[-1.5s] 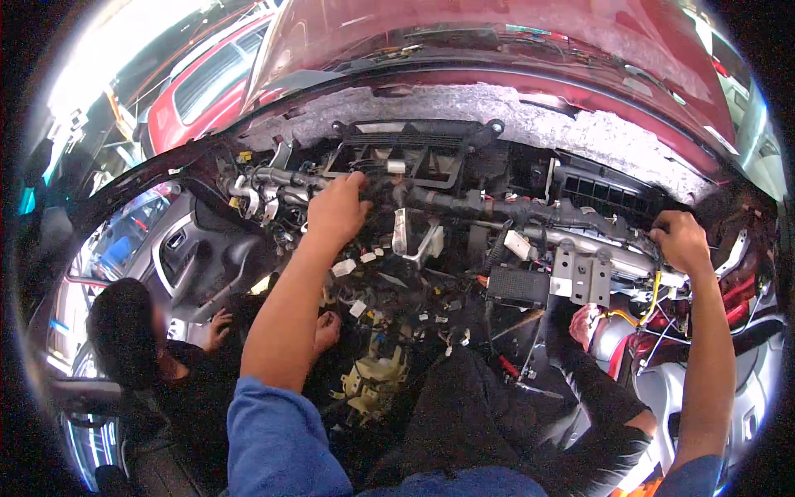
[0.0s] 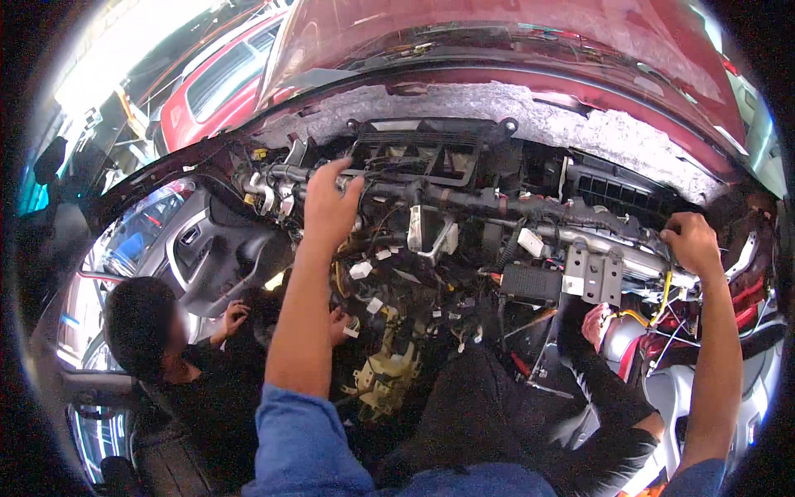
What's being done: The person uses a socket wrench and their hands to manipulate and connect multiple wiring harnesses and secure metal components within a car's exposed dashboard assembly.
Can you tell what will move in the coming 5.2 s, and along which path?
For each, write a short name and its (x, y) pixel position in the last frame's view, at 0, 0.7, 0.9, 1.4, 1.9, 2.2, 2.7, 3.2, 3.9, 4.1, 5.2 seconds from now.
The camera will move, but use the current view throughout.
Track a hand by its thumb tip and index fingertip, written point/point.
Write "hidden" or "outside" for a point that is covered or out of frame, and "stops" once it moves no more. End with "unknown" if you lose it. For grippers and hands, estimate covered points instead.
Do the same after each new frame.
black cable bundle with white connector: (363, 168) (347, 215) (350, 244) (367, 241) stops
left hand: (356, 176)/(345, 157) (325, 224)/(335, 200) (343, 258)/(346, 232) (384, 196)/(375, 171) (418, 175)/(417, 157) (523, 196)/(514, 196) (490, 204)/(493, 206) (494, 214)/(496, 221) (495, 216)/(506, 222) (496, 215)/(497, 222) (506, 208)/(527, 223)
right hand: (670, 233)/(676, 228) (673, 233)/(679, 229) (671, 231)/(678, 227) (670, 232)/(671, 225) (669, 223)/(671, 219) (666, 217)/(668, 213) (668, 219)/(669, 215) (668, 227)/(669, 221) (672, 220)/(675, 215) (672, 226)/(674, 218) (663, 222)/(665, 217)

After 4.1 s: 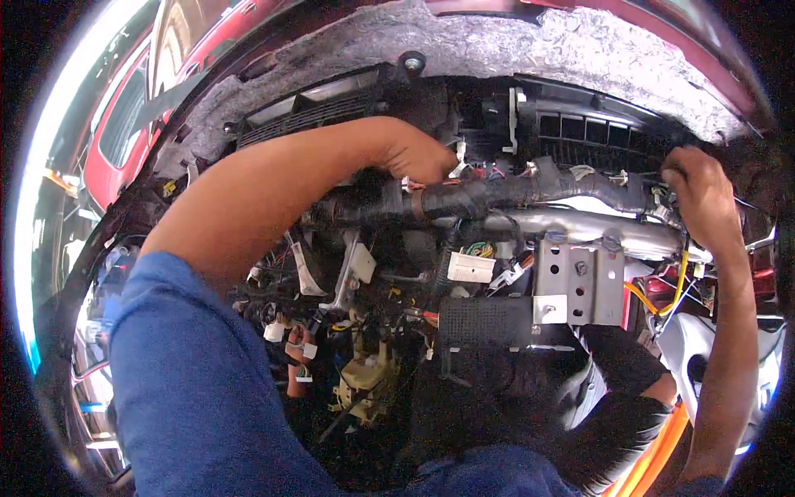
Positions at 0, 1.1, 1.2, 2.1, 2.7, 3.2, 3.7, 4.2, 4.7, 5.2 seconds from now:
left hand: (431, 187)/(435, 192) (442, 174)/(477, 182) (445, 172)/(480, 181) (468, 125)/(468, 121) (417, 343)/(423, 333) (463, 332)/(445, 290) (546, 317)/(536, 287) (526, 292)/(528, 282) (527, 299)/(522, 276) (567, 281)/(558, 260)
right hand: (679, 172)/(679, 159) (669, 169)/(669, 160) (671, 170)/(671, 160) (662, 150)/(659, 138) (490, 153)/(491, 155) (482, 177)/(473, 175) (512, 152)/(484, 151) (490, 139)/(487, 144) (502, 158)/(483, 149) (488, 160)/(473, 148)

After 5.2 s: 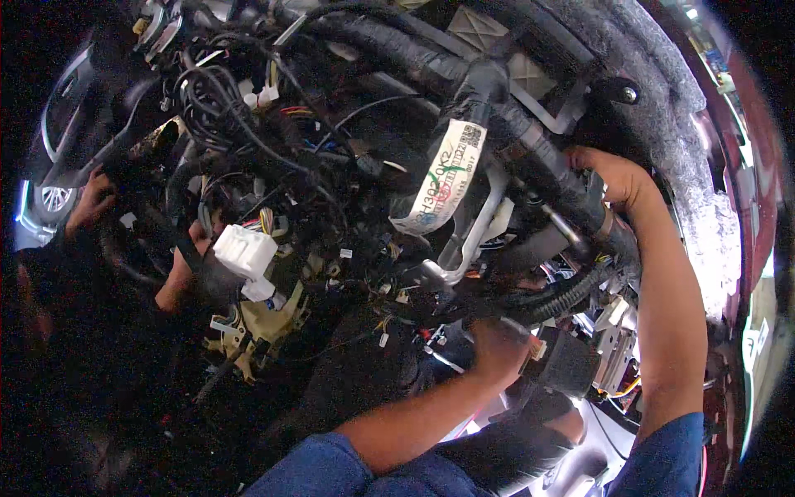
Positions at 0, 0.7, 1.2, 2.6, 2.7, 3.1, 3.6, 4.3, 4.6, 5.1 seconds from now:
left hand: (533, 326)/(535, 304) (563, 320)/(561, 303) (524, 335)/(517, 319) (506, 311)/(512, 289) (512, 321)/(513, 303) (507, 316)/(517, 301) (496, 322)/(491, 314) (458, 413)/(471, 377) (471, 418)/(488, 378) (449, 408)/(466, 368)
right hand: (566, 192)/(551, 168) (579, 183)/(560, 166) (581, 196)/(561, 173) (574, 196)/(552, 163) (575, 194)/(553, 163) (572, 191)/(550, 161) (566, 188)/(551, 173) (581, 190)/(572, 212) (591, 185)/(570, 208) (585, 181)/(574, 200)

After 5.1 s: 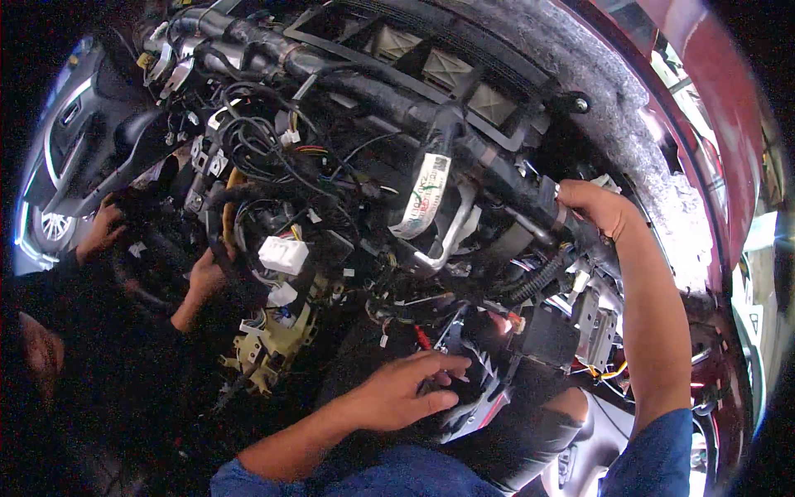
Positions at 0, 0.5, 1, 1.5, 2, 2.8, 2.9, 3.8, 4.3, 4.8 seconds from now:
left hand: (452, 397)/(464, 360) (441, 394)/(453, 357) (430, 414)/(436, 374) (418, 420)/(408, 368) (539, 284)/(532, 224) (573, 190)/(518, 166) (578, 191)/(523, 164) (578, 182)/(527, 164) (576, 175)/(522, 155) (583, 186)/(528, 166)
right hand: (551, 187)/(546, 204) (552, 186)/(544, 193) (534, 178)/(524, 185) (524, 166)/(518, 172) (605, 267)/(619, 240) (540, 423)/(550, 414) (541, 423)/(550, 414) (659, 311)/(661, 300) (661, 311)/(664, 304) (651, 313)/(644, 301)

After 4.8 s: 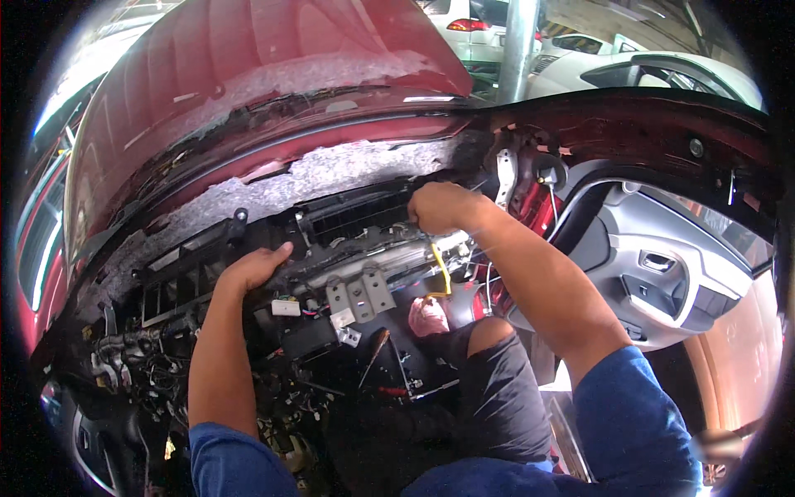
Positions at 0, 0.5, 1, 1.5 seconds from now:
left hand: (293, 240)/(280, 261) (287, 227)/(290, 247) (295, 337)/(280, 312) (371, 484)/(354, 472)
right hand: (432, 216)/(425, 216) (413, 212)/(424, 208) (426, 350)/(424, 341) (435, 345)/(436, 339)

